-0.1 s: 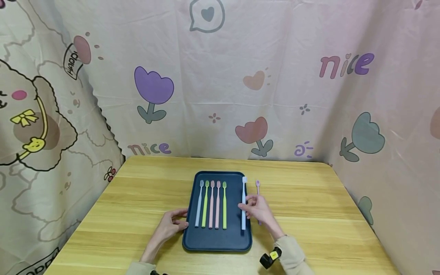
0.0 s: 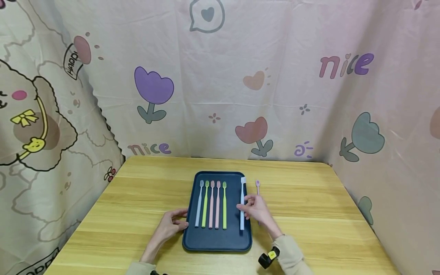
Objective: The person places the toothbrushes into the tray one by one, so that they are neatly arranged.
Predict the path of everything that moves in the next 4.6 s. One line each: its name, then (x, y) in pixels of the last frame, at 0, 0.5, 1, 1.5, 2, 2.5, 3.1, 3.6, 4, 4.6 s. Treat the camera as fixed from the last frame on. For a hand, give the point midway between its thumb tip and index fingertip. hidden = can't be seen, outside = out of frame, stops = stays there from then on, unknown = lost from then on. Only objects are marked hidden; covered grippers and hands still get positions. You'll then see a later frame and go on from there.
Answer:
light blue toothbrush: (243, 204) (237, 205) (234, 207) stops
right hand: (236, 206) (231, 207) (229, 209) stops

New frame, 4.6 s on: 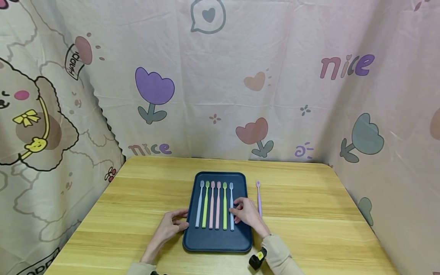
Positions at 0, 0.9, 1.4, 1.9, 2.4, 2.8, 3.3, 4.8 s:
right hand: (228, 209) (228, 207) (244, 201) (254, 201) (255, 202) (255, 203) stops

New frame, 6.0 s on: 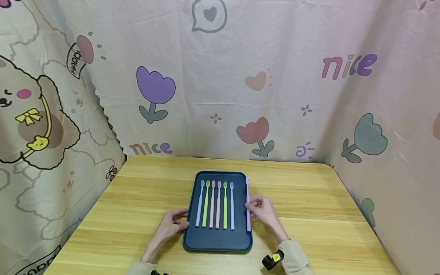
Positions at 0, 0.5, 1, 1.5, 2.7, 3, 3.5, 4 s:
purple toothbrush: (248, 205) (245, 206) (243, 206) (242, 206) (241, 207) (240, 207) (240, 207) hidden

